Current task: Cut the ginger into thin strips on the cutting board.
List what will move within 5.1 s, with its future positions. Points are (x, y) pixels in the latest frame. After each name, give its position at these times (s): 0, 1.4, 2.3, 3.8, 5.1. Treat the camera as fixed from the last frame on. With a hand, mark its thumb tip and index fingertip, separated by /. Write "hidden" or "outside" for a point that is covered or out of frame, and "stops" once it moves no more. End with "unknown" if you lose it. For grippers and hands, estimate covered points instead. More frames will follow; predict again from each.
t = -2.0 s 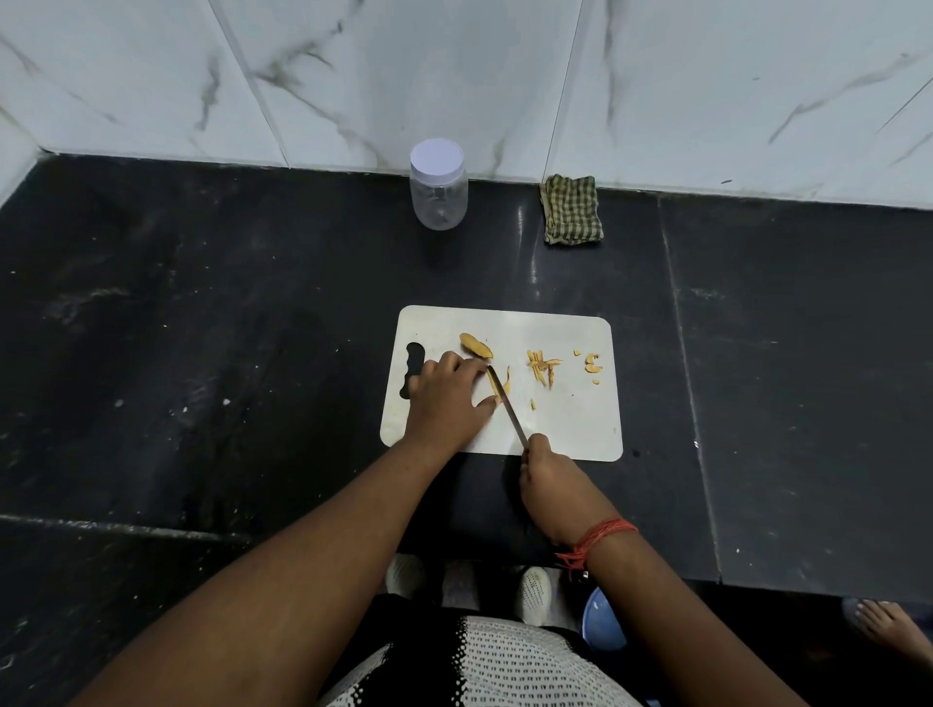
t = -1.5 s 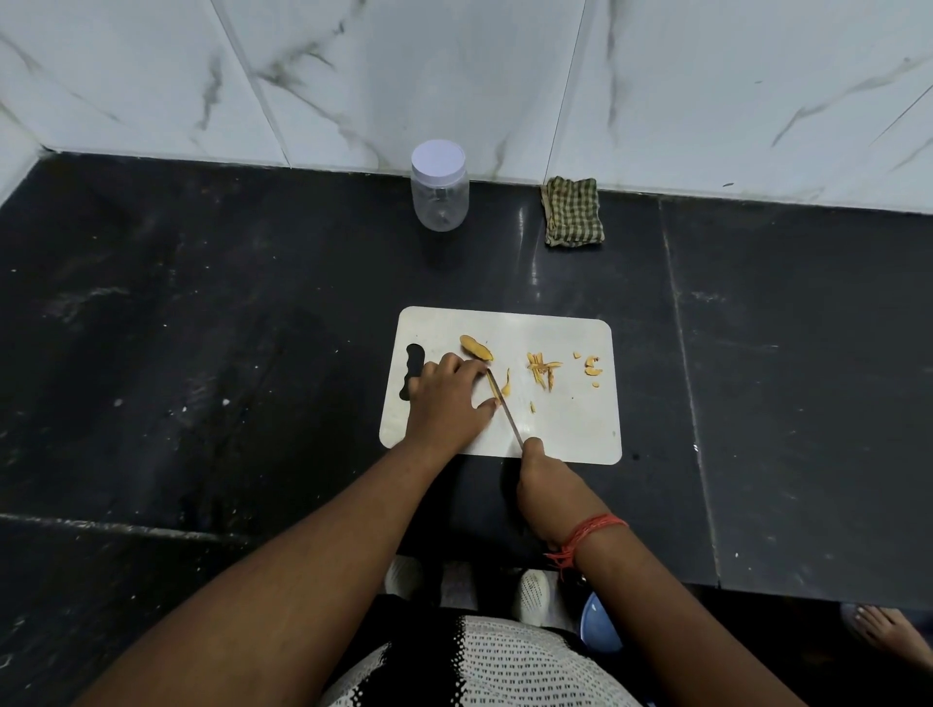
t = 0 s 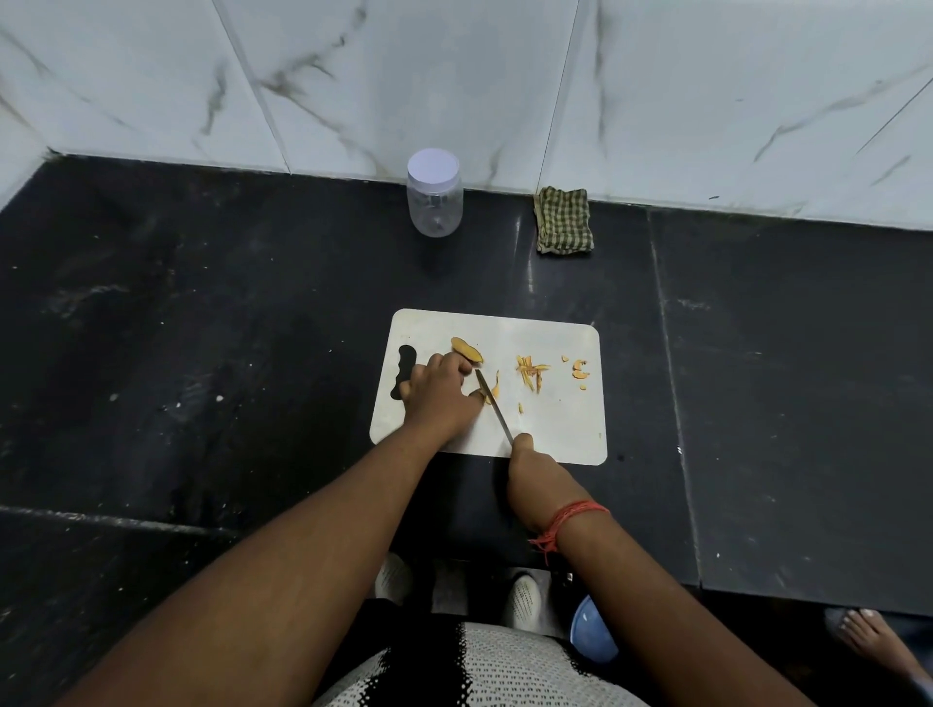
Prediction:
kitchen knife with black handle: (501, 418) (511, 437) (513, 432) (506, 420) (522, 424)
thin ginger slice: (483, 388) (483, 386) (483, 388) (484, 390) (502, 387)
right hand: (528, 472)/(517, 454) (542, 498)/(533, 474) (537, 487)/(531, 481) (530, 472)/(522, 465) (542, 480)/(537, 473)

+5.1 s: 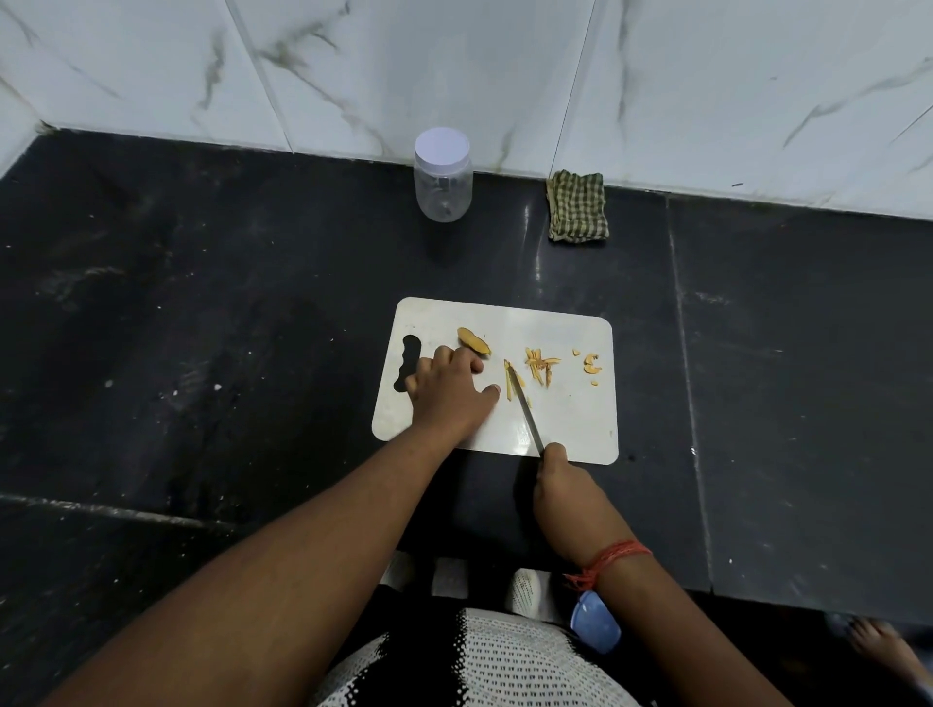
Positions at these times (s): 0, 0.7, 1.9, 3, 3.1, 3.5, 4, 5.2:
kitchen knife with black handle: (531, 420) (544, 401) (523, 408) (500, 397) stops
thick chunk of ginger: (474, 341) (475, 341) (471, 363) (479, 371) stops
left hand: (495, 382)/(479, 366) (476, 339)/(475, 327) (469, 366)/(466, 349) (480, 378)/(469, 352) stops
right hand: (550, 479)/(545, 471) (556, 449)/(556, 454) (535, 449)/(539, 456) (511, 436)/(511, 435) (509, 437)/(509, 435) (517, 447)/(507, 433) (514, 437)/(506, 431) (514, 445)/(506, 436)

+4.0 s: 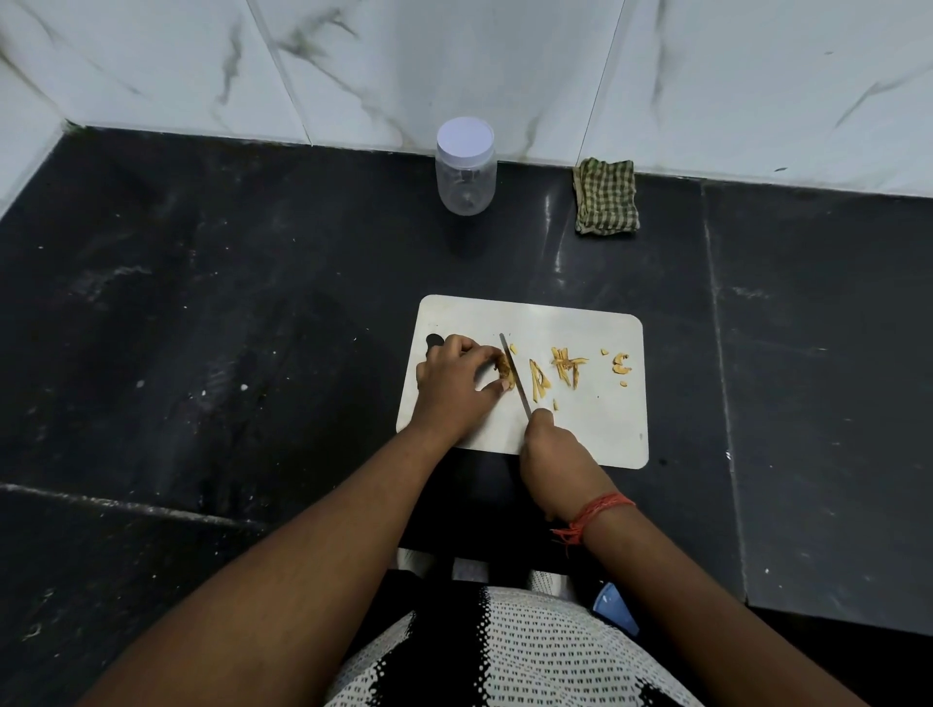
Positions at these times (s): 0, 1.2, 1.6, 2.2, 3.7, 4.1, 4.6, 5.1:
kitchen knife with black handle: (523, 395) (522, 398) (519, 395) (520, 396) (517, 392) (521, 416) (517, 387) (527, 406)
right hand: (541, 440)/(533, 435) (540, 449)/(532, 439) (537, 448)/(530, 433) (538, 447)/(530, 433) (537, 443)/(528, 424) (545, 480)/(533, 463) (539, 439)/(529, 420) (548, 461)/(537, 448)

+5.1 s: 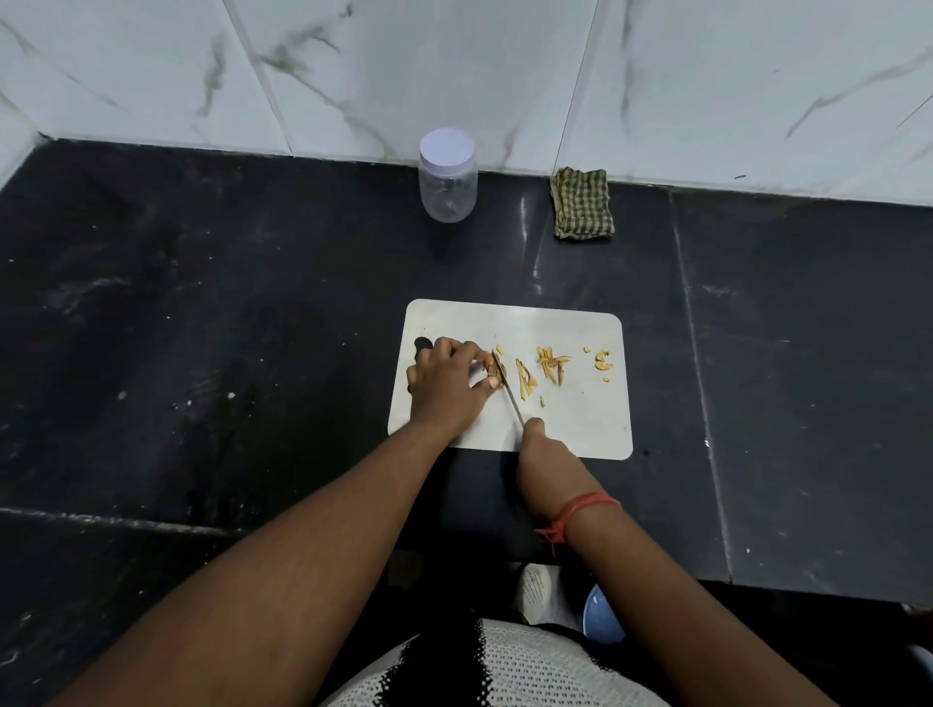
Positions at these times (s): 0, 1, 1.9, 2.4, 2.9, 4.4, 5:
left hand: (493, 376)/(482, 357) (494, 376)/(483, 353) (495, 377)/(480, 355) (492, 377)/(481, 355) (492, 376)/(481, 356) (494, 378)/(488, 371) (496, 381)/(487, 378)
right hand: (537, 456)/(526, 445) (543, 453)/(538, 450) (531, 445)/(521, 437) (531, 448)/(517, 437) (520, 442)/(513, 426) stops

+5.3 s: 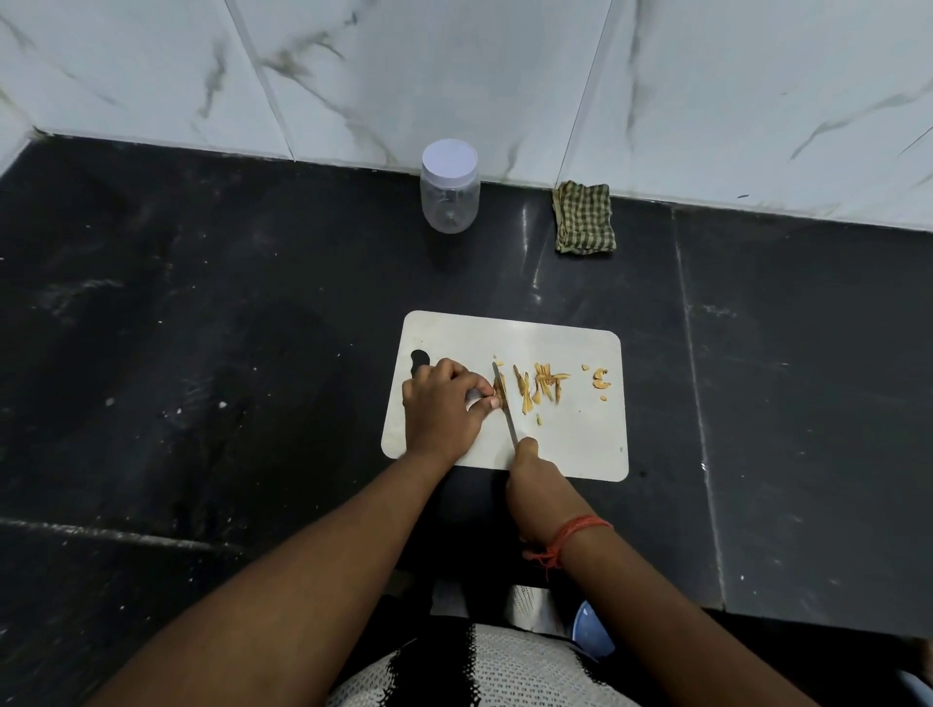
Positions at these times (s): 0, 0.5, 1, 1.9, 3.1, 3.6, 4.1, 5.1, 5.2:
kitchen knife with black handle: (510, 421) (507, 413) (511, 414) (514, 431) (517, 425) (520, 423) (514, 413) (521, 428) (525, 433)
thick chunk of ginger: (497, 391) (495, 384) (497, 386) (498, 379) (496, 370) stops
left hand: (496, 397)/(486, 393) (493, 391)/(486, 387) (496, 387)/(488, 376) (492, 386)/(487, 373) (492, 378)/(486, 367) (489, 377)/(486, 369) (488, 375)/(485, 367) stops
right hand: (527, 472)/(517, 460) (523, 466)/(518, 445) (513, 455)/(522, 451) (526, 476)/(526, 481) (524, 470)/(528, 481) (527, 462)/(531, 473) (520, 451)/(528, 458) (533, 477)/(539, 484) (534, 478)/(539, 487)

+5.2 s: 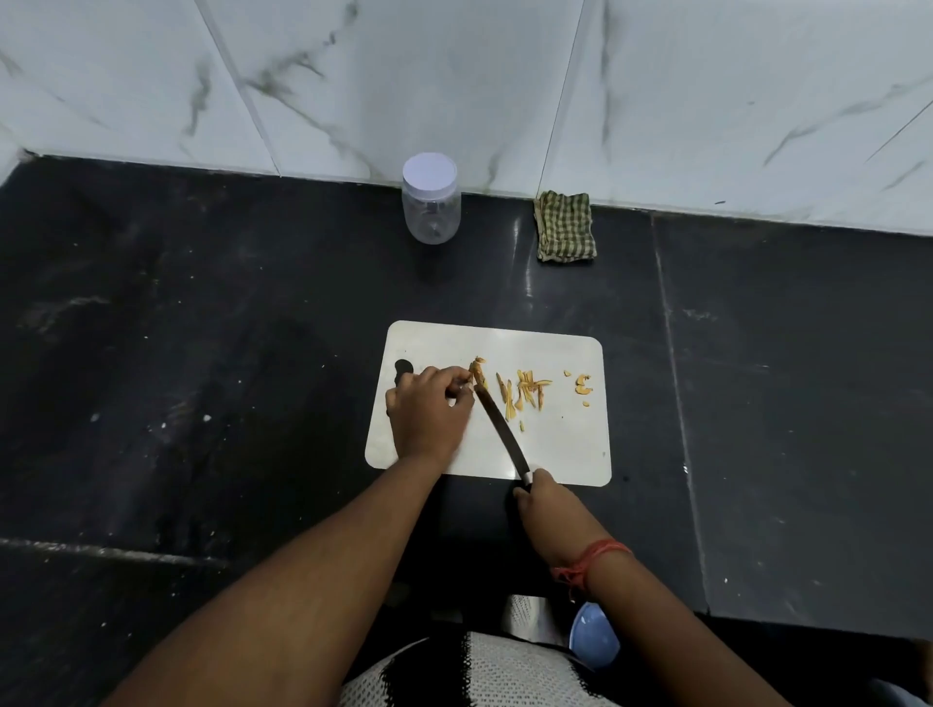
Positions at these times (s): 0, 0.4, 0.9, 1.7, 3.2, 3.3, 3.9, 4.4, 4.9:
kitchen knife with black handle: (509, 440) (504, 440) (515, 427) (511, 407) (512, 416) (515, 416) (495, 432) stops
left hand: (465, 384)/(466, 375) (453, 378)/(461, 373) (453, 379)/(452, 386) (456, 379)/(452, 376) (475, 411)/(469, 399) (474, 411)/(478, 391) (469, 415)/(461, 397) stops
right hand: (518, 485)/(523, 494) (507, 482)/(514, 496) (514, 465)/(523, 486) (507, 445)/(515, 462) (510, 457)/(517, 467) (512, 458)/(520, 467) (501, 474)/(514, 483) (496, 478)/(506, 483) (496, 475)/(506, 478)

